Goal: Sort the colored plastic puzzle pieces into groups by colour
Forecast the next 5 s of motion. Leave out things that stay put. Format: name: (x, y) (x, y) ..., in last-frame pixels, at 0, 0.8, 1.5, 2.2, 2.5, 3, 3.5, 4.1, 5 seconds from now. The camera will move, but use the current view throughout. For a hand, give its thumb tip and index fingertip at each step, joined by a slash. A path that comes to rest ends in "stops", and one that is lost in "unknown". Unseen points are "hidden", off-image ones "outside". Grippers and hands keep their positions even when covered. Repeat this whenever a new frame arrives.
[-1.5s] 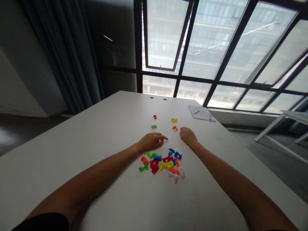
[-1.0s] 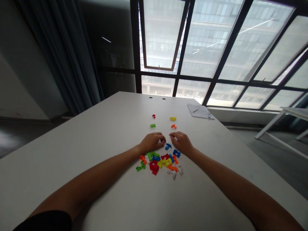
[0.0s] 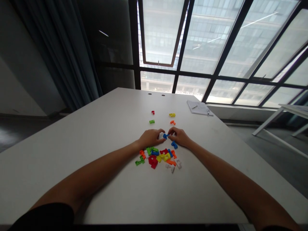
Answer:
small blue T-shaped puzzle piece: (165, 137) (184, 124) (185, 114) stops
blue puzzle piece with square hole: (174, 145) (174, 145) (174, 145) (170, 143) (159, 135) (160, 133) (160, 132) (160, 132) (191, 118)
left hand: (165, 140)/(165, 133) (164, 138)/(164, 134) (163, 138)/(164, 134) (157, 138)/(160, 136) (161, 140)/(163, 132) (161, 137)/(160, 132) stops
right hand: (169, 137)/(169, 134) (186, 127)/(185, 126) (181, 118)/(189, 114) (170, 145)/(167, 139) (161, 135)/(163, 129) (162, 136)/(162, 132) (163, 135)/(163, 131) (164, 135)/(162, 133) (187, 121)/(192, 118)

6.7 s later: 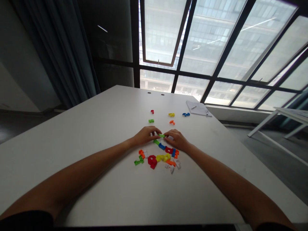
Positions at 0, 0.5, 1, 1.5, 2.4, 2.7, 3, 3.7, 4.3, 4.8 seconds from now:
green plastic puzzle piece: (162, 136) (161, 134) (162, 133) (150, 123) stops
green plastic puzzle piece: (156, 142) (156, 142) (156, 142) (156, 142) (160, 137) (161, 137) (160, 137) (152, 125) stops
blue puzzle piece with square hole: (162, 146) (162, 146) (162, 146) (162, 146) (162, 146) (162, 146) (162, 146) (162, 146) (161, 144) (162, 134)
left hand: (160, 137)/(161, 135) (159, 137)/(159, 134) (160, 135)/(158, 132) (151, 125)/(151, 120) (160, 139)/(157, 137) (158, 139)/(158, 136) (158, 139)/(157, 136) (153, 133)/(152, 129) (160, 147)/(160, 142) (161, 139)/(160, 131)

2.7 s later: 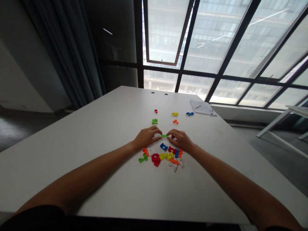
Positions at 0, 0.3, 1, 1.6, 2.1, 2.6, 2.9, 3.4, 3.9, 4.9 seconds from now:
green plastic puzzle piece: (164, 136) (164, 136) (155, 124) stops
blue puzzle piece with square hole: (164, 147) (164, 147) (164, 147) (164, 143) (165, 133) (164, 133) (170, 128) (193, 123) (192, 116) (192, 116)
left hand: (162, 138)/(161, 135) (162, 138)/(161, 135) (157, 132)/(156, 129) (164, 145)/(164, 141) (165, 138)/(163, 130) (163, 135)/(162, 132) (162, 136)/(164, 128) (162, 137)/(163, 137) (163, 138)/(163, 139) (169, 151)/(169, 147)
right hand: (168, 138)/(166, 136) (168, 139)/(166, 137) (168, 137)/(166, 137) (167, 139)/(166, 138) (166, 135)/(165, 133) (167, 136)/(166, 132) (172, 131)/(172, 127) (194, 126)/(195, 123) (192, 120)/(198, 115) (170, 137)/(167, 136)

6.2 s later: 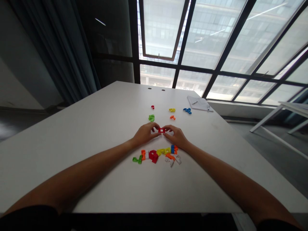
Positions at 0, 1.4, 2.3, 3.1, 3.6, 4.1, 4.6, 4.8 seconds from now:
red puzzle piece with square hole: (162, 130) (163, 115) (156, 108) stops
red puzzle piece with square hole: (153, 154) (153, 154) (153, 153) (161, 131) (161, 131) (162, 128) stops
left hand: (161, 133)/(159, 130) (164, 119)/(163, 117) (152, 163)/(156, 152) (162, 137)/(165, 130) (160, 135)/(161, 125) (160, 131)/(161, 122) (160, 131)/(161, 123) (160, 132)/(162, 126)
right hand: (164, 134)/(163, 129) (170, 129)/(167, 125) (167, 131)/(164, 131) (164, 134)/(162, 127) (164, 135)/(162, 132) (166, 131)/(164, 129) stops

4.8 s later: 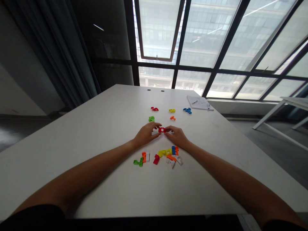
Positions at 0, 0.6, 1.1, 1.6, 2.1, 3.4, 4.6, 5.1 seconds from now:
red puzzle piece with square hole: (162, 130) (144, 112) (151, 109) stops
red T-shaped puzzle piece: (156, 159) (156, 159) (156, 159) (156, 160) (162, 134) (162, 131) (143, 113) (148, 110)
left hand: (161, 133)/(162, 127) (145, 112)/(143, 112) (149, 111)/(149, 109) (161, 158)/(159, 153) (161, 134)/(160, 132) (159, 133)/(159, 130) (143, 114)/(141, 114) (146, 114)/(145, 109)

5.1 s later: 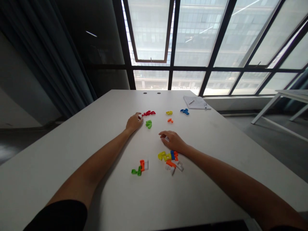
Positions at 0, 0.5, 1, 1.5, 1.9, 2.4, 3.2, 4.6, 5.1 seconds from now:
orange plastic puzzle piece: (142, 165) (143, 167) (151, 149) (161, 136) (161, 135) (172, 124) stops
orange plastic puzzle piece: (176, 156) (176, 156) (176, 156) (176, 156) (176, 156) (176, 156) (176, 156) (167, 141) (162, 143)
left hand: (143, 119)/(142, 114) (144, 168)/(151, 160) (151, 147)/(153, 143) (159, 137)/(158, 132) (160, 139)/(161, 135) (159, 139)/(161, 134) (160, 141)/(162, 140) (163, 148)/(162, 148) (162, 146)/(163, 138)
right hand: (163, 140)/(159, 136) (163, 140)/(159, 140) (163, 140)/(159, 139) (162, 141)/(160, 132) (165, 138)/(162, 132) (175, 127)/(175, 126) (180, 121)/(175, 118) (168, 141)/(169, 139) (163, 142)/(164, 135)

